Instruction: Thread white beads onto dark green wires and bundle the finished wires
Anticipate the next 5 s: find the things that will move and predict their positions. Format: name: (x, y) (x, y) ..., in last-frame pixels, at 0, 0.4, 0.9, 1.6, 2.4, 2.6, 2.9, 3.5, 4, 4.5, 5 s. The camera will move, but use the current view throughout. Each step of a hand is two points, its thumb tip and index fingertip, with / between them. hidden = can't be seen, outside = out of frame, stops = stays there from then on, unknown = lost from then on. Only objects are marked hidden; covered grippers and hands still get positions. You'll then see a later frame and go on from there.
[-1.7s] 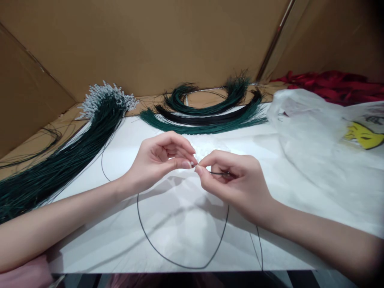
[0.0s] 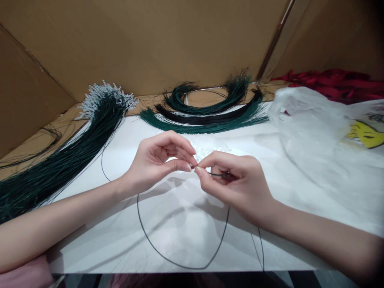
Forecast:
right hand: (203, 174)/(205, 183) (203, 174)/(205, 182) (203, 172)/(204, 180) (200, 172)/(199, 179) (201, 172)/(199, 179) (201, 172)/(200, 179) (201, 173)/(200, 180) (200, 167)/(205, 175) (200, 163)/(200, 173) (200, 167)/(201, 175) (200, 167)/(200, 176)

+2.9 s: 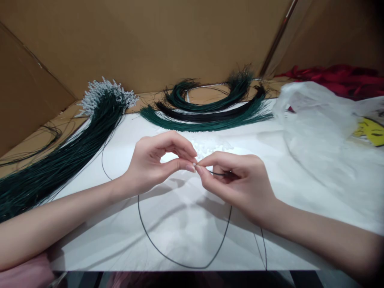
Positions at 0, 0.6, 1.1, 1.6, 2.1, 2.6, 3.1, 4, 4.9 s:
small white bead: (194, 166) (197, 158) (194, 159) (194, 162) (194, 162) (195, 162) (195, 162) (195, 161) (197, 159)
left hand: (202, 170)/(196, 159) (199, 168)/(199, 156) (195, 163)/(192, 146) (195, 166)/(191, 148) (195, 165)/(192, 148) (195, 164)/(192, 148) (195, 166)/(194, 149) (199, 172)/(199, 148) (196, 167)/(202, 151)
right hand: (203, 171)/(202, 179) (203, 166)/(207, 173) (202, 161)/(202, 171) (202, 165)/(203, 174) (202, 165)/(202, 175) (202, 166)/(203, 175) (203, 166)/(203, 175) (202, 164)/(204, 171) (203, 164)/(206, 169)

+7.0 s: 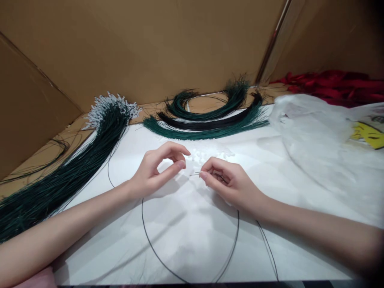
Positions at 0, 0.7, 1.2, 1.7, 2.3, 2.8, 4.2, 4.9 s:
dark green wire: (223, 272) (234, 268) (235, 270) (234, 272) (233, 271) (236, 271) (240, 270) (240, 270)
small white bead: hidden (194, 158) (195, 172) (196, 180) (196, 183) (196, 183) (198, 185) (199, 187)
left hand: (183, 165)/(189, 156) (194, 157)/(192, 158) (194, 169)/(192, 168) (196, 184)/(194, 176) (196, 185)/(193, 182) (196, 186)/(193, 178) (199, 188)/(197, 181) (200, 190)/(194, 182)
right hand: (202, 174)/(205, 181) (206, 181)/(211, 187) (208, 179)/(213, 185) (210, 182)/(214, 189) (211, 184)/(216, 191) (211, 185)/(215, 193) (211, 187)/(215, 195) (212, 189)/(216, 197)

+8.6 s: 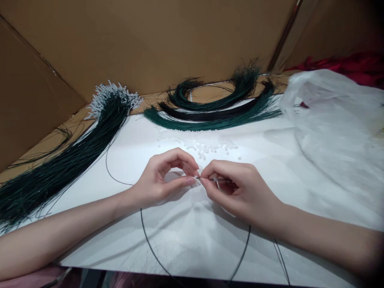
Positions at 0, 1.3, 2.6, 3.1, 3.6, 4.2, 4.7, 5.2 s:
small white bead: (197, 178) (200, 175) (199, 178) (206, 177) hidden hidden hidden hidden
left hand: (197, 182)/(197, 169) (198, 181)/(200, 172) (195, 180)/(200, 169) (194, 182)/(200, 172) (194, 181)/(200, 170) (192, 176)/(198, 167) (195, 181)/(200, 173) (186, 160)/(191, 162)

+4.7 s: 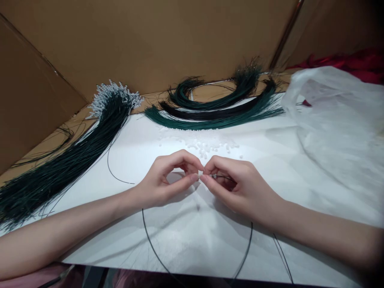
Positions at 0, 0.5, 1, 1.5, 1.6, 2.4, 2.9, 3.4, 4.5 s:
dark green wire: (239, 269) (232, 267) (233, 262) (231, 266) stops
small white bead: hidden hidden (198, 148) (198, 151) (197, 162) (196, 168) (196, 168) stops
left hand: (197, 180)/(201, 172) (188, 159)/(193, 161) (196, 148)/(198, 147) (197, 150)/(197, 152) (197, 158)/(196, 159) (196, 169)/(197, 162) (196, 171)/(196, 161) (196, 172)/(196, 161) (198, 174)/(197, 161)

